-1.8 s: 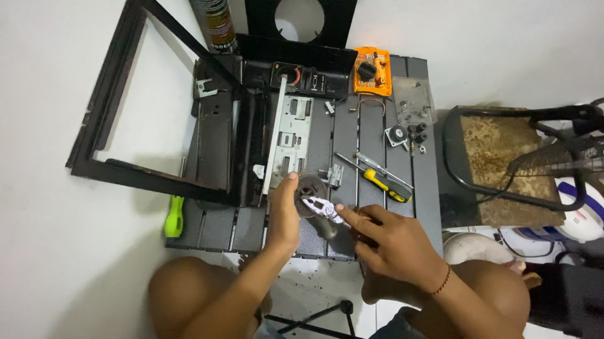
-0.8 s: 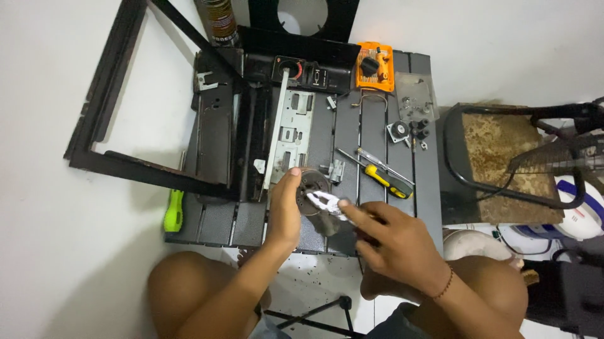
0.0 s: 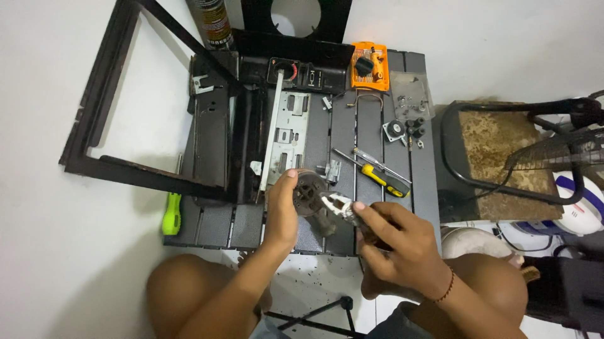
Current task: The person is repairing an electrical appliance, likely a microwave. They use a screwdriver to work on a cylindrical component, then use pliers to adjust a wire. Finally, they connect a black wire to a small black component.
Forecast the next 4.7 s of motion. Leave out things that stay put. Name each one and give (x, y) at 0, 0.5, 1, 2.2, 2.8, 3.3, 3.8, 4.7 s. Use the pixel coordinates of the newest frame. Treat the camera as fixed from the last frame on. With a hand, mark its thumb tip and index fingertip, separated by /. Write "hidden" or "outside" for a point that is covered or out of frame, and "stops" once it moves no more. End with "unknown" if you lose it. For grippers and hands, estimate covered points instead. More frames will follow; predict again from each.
pliers with brown handles: (357, 219) (345, 216) (344, 215) (355, 211) (373, 192) (360, 199) (362, 199) (434, 199)
left hand: (290, 173)/(315, 180) (293, 173)/(316, 178) (290, 173)/(315, 177) (278, 174)/(307, 174) (310, 198)/(306, 175) (313, 177)/(312, 176) (311, 175)/(309, 178) (318, 181)/(315, 182)
right hand: (363, 233)/(359, 207) (362, 236)/(343, 207) (357, 237)/(336, 204) (360, 232)/(352, 190) (372, 218)/(375, 171) (356, 220)/(360, 188) (355, 215)/(365, 200) (420, 210)/(438, 206)

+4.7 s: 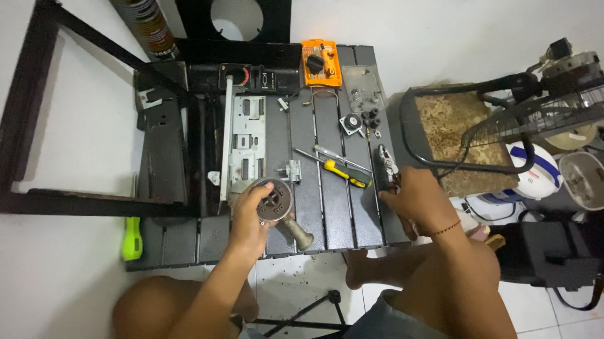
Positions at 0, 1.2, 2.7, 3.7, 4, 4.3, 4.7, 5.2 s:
round metal gas burner with pipe: (278, 206) (284, 208) (296, 193) (306, 124) (299, 126) stops
pliers with brown handles: (395, 183) (374, 235) stops
left hand: (278, 180)/(277, 182) (279, 195)/(282, 188) (306, 221)/(288, 164) (312, 223)/(294, 224) (307, 223)/(293, 230) (307, 226)/(292, 231) (306, 223)/(287, 230) (305, 221)/(284, 227)
right hand: (384, 196)/(401, 190) (316, 213)/(315, 200) (311, 205)/(316, 201) (325, 130)/(323, 122) (314, 129)/(314, 122) (316, 130)/(315, 119) (329, 89)/(324, 85) (328, 84)/(333, 83)

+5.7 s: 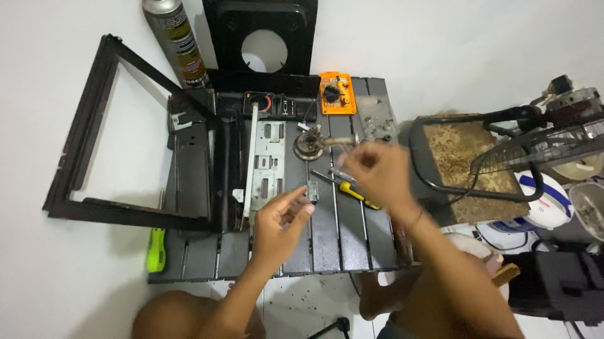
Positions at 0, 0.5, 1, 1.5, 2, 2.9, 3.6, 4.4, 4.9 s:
thin bent copper tube: (338, 172) (320, 203) (317, 199) (318, 203) (320, 206) (316, 228) (307, 233) (300, 238) (313, 237)
left hand: (311, 207)/(306, 190) (312, 205)/(314, 202) (305, 205)/(313, 217) (304, 208)/(304, 225) (316, 218)/(310, 240) (319, 235)/(320, 227) (313, 220)/(320, 216) (310, 212)/(316, 206) (313, 214)/(318, 207)
right hand: (338, 158)/(343, 162) (321, 211)/(327, 210) (354, 199)/(329, 185) (347, 202)/(323, 196) (342, 201)/(330, 194) (323, 233)/(316, 230) (322, 219)/(319, 212) (335, 201)/(336, 197) (367, 188)/(365, 186)

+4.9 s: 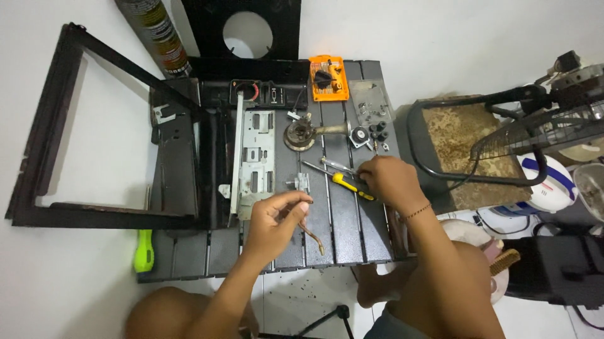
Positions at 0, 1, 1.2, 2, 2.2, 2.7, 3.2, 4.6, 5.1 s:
thin bent copper tube: (307, 230) (314, 226) (314, 227) (312, 221) (311, 221) (306, 236) (305, 235) (297, 235) (279, 195)
clear-handled tester screwdriver: (344, 169) (358, 169) (358, 169) (360, 175) (360, 174) (373, 162) (346, 163) stops
black igniter wire with white ceramic tip: (298, 101) (298, 101) (298, 101) (298, 101) (298, 101) (298, 101) (298, 101) (292, 105) (301, 132)
left hand: (306, 206)/(311, 199) (308, 202)/(311, 197) (308, 203)/(312, 198) (305, 198)/(308, 191) (305, 200)/(308, 193) (307, 211)/(313, 206) (306, 209)/(312, 206) (299, 208)/(307, 206) (275, 187)/(283, 185)
right hand: (364, 176)/(362, 175) (332, 188)/(331, 180) (333, 187)/(332, 180) (331, 187)/(330, 183) (329, 190)/(328, 183) (379, 174)/(376, 167) (362, 174)/(366, 179) (292, 118)/(301, 113) (305, 129)/(305, 124)

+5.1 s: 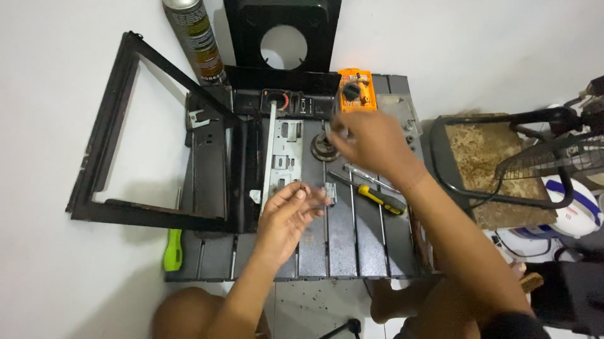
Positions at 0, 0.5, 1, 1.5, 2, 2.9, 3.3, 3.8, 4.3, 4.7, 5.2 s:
thin bent copper tube: (307, 200) (319, 225) (335, 245) (326, 235) (324, 236) (331, 222) (334, 213) (334, 223) (323, 211) (318, 218) (311, 216)
black igniter wire with white ceramic tip: (334, 139) (358, 203) (366, 185) (367, 195) (360, 208) (362, 211) (370, 211) (366, 210) (363, 213) (364, 214) (365, 220)
left hand: (304, 192)/(311, 191) (330, 205)/(338, 206) (353, 227)/(359, 225) (328, 209)/(335, 204) (331, 207)/(335, 201) (334, 208)/(343, 205) (336, 210)/(348, 212) (335, 210)/(341, 204) (336, 217)/(335, 207) (341, 217)/(341, 218) (325, 214)/(328, 217)
right hand: (334, 136)/(335, 132) (352, 206)/(357, 211) (375, 172)/(361, 171) (365, 195)/(351, 192) (346, 210)/(340, 207) (349, 209)/(341, 208) (352, 214)/(345, 217) (348, 209)/(341, 208) (347, 216)/(350, 208) (351, 219)/(346, 217) (350, 223)/(348, 226)

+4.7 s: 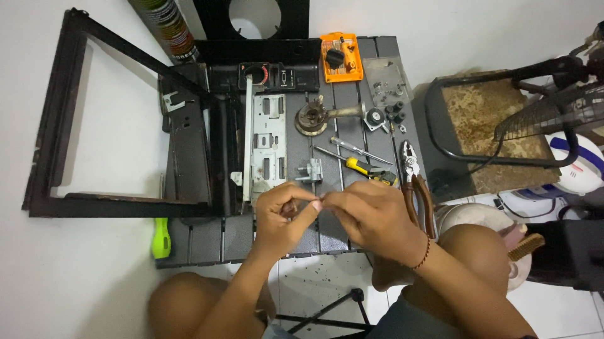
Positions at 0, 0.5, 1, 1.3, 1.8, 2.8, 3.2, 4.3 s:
thin bent copper tube: (297, 204) (292, 202) (289, 219) (285, 210) (282, 209) (287, 216) (279, 216) (248, 197)
black igniter wire with white ceramic tip: (340, 200) (336, 207) (343, 199) (337, 204) (342, 204) (336, 210) (339, 211) (322, 192)
left hand: (322, 201)/(322, 203) (307, 199)/(310, 202) (325, 235)/(327, 224) (320, 215)/(314, 207) (310, 198)/(313, 207) (319, 211)/(320, 215) (311, 208)/(315, 217) (278, 177)/(278, 180)
right hand: (332, 203)/(326, 202) (329, 209)/(326, 212) (335, 203)/(337, 209) (332, 205)/(335, 213) (333, 210)/(338, 218) (328, 215)/(337, 226) (334, 215)/(343, 226) (332, 207)/(324, 213)

